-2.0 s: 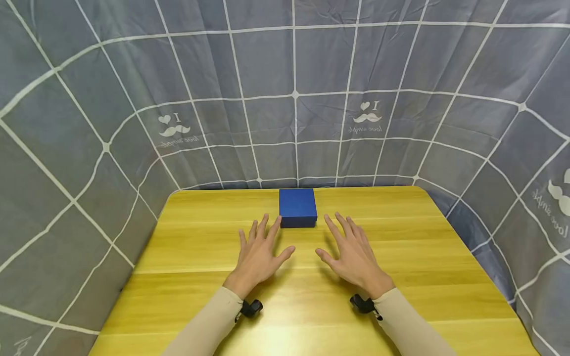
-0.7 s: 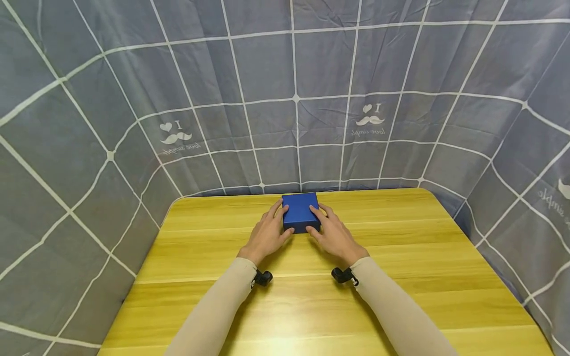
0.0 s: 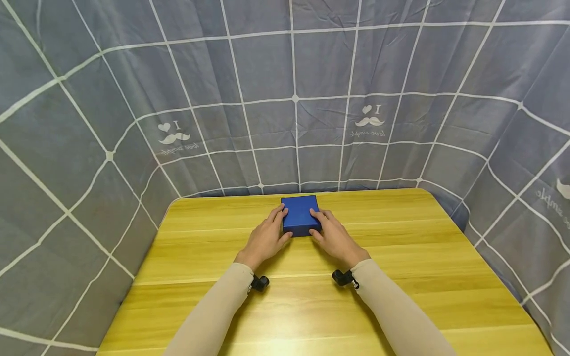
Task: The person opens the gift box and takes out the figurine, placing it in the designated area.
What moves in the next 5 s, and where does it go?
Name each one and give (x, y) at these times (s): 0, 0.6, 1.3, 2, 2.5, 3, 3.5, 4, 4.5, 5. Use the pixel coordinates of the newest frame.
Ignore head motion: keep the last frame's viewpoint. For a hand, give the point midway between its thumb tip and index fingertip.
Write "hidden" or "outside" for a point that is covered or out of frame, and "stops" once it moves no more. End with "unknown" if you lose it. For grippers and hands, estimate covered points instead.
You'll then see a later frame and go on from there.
blue gift box lid: (300, 213) (302, 217) (304, 225) (305, 228) (305, 230) (305, 233) (305, 235) (306, 240) (306, 245) (307, 250)
blue gift box base: (301, 230) (304, 236) (306, 244) (306, 248) (306, 251) (306, 254) (306, 258) (306, 262) (307, 267) (308, 274)
left hand: (288, 221) (289, 225) (289, 232) (289, 235) (289, 238) (290, 242) (290, 245) (289, 249) (290, 254) (291, 261)
right hand: (307, 220) (311, 224) (313, 232) (313, 236) (313, 239) (314, 242) (314, 246) (314, 251) (315, 256) (317, 262)

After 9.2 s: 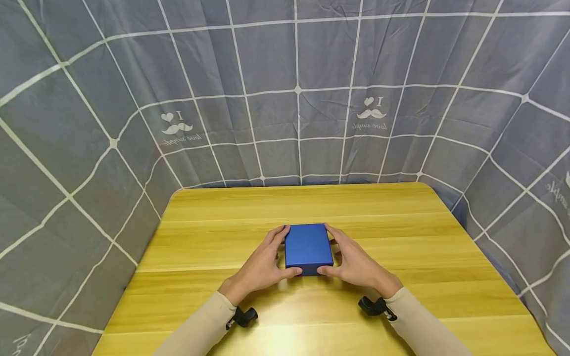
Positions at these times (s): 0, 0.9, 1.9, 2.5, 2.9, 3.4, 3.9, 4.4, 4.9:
blue gift box lid: (308, 245) (308, 244) (301, 241) (295, 238) (292, 234) (287, 231) (281, 228) (274, 224) (266, 220)
left hand: (293, 247) (293, 246) (286, 244) (280, 242) (277, 237) (269, 233) (263, 231) (256, 223) (247, 218)
right hand: (318, 247) (318, 244) (312, 240) (307, 237) (303, 235) (301, 233) (296, 231) (289, 228) (283, 226)

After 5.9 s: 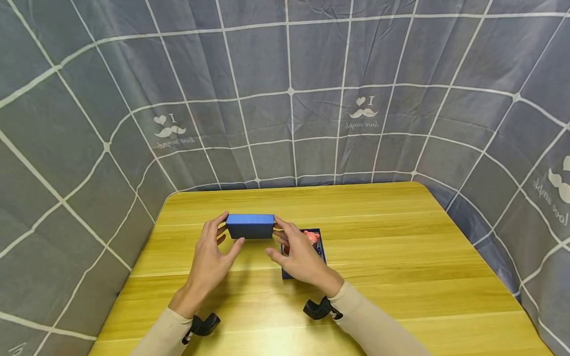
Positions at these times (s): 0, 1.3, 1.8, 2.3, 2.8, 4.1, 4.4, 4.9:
blue gift box lid: (250, 225) (249, 231) (250, 238) stops
left hand: (232, 227) (230, 239) (232, 242) (240, 243) (245, 244) (274, 244) (280, 246) (290, 247)
right hand: (267, 233) (263, 243) (261, 243) (260, 243) (261, 241) (279, 235) (284, 233) (289, 233)

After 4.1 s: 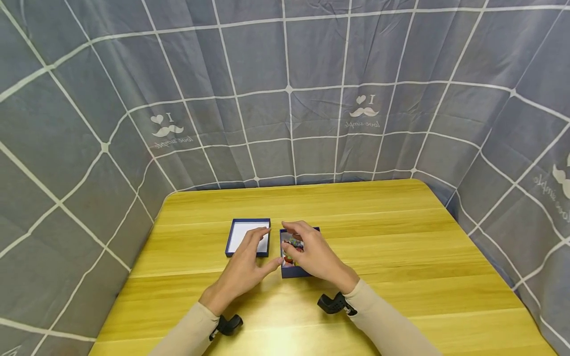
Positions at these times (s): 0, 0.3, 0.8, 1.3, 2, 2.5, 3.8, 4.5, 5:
left hand: (273, 244) (280, 246) (289, 247) (293, 247) (296, 247) stops
right hand: (278, 235) (283, 233) (288, 233) (297, 232) (303, 236) (302, 238) (302, 243) stops

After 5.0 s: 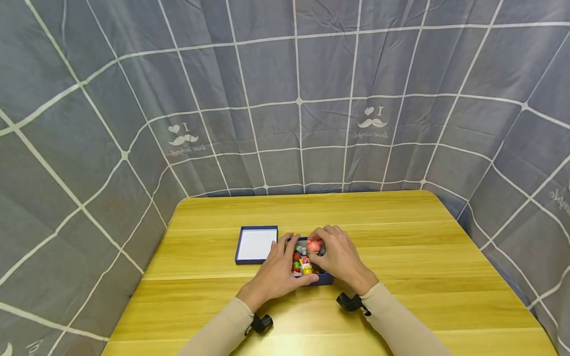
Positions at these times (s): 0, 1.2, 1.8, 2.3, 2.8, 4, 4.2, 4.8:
pink and green figurine: (313, 248) (316, 239) (321, 233) (326, 230) (333, 228) (340, 235) stops
right hand: (307, 249) (311, 237) (317, 230) (322, 226) (329, 224) (336, 232) stops

